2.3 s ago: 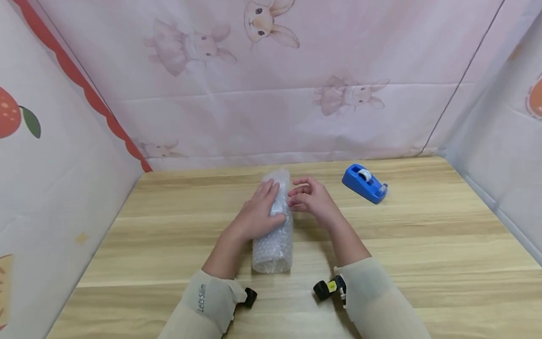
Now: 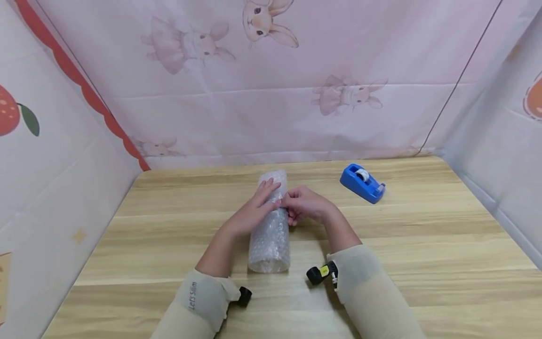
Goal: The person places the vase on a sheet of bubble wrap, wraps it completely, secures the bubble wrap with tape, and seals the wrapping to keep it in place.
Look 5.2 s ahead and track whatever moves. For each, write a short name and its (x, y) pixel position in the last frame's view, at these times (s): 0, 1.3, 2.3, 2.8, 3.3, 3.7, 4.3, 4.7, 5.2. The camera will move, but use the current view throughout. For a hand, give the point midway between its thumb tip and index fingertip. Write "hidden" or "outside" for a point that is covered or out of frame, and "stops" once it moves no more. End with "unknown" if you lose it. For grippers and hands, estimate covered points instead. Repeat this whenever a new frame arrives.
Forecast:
blue tape dispenser: (362, 184) (362, 183) (353, 182) (343, 180) (343, 180) (342, 180) stops
piece of clear tape: hidden hidden hidden hidden hidden hidden hidden (350, 188) (307, 195)
right hand: (277, 206) (391, 177) (363, 192) (348, 194) (348, 195) (348, 190) (348, 189) (342, 192) (305, 181)

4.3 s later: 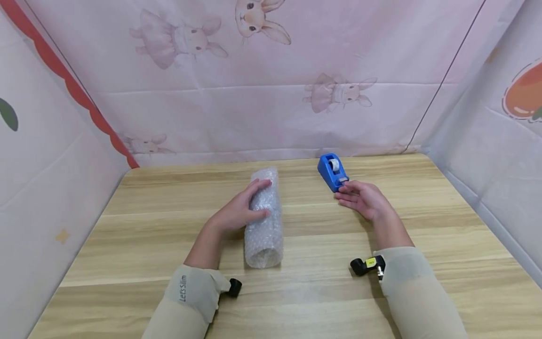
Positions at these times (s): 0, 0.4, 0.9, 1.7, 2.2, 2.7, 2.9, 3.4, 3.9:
piece of clear tape: hidden (341, 184) (300, 191) (272, 196) (270, 197) stops
right hand: (339, 185) (334, 188) (298, 177) (266, 185) (269, 189) stops

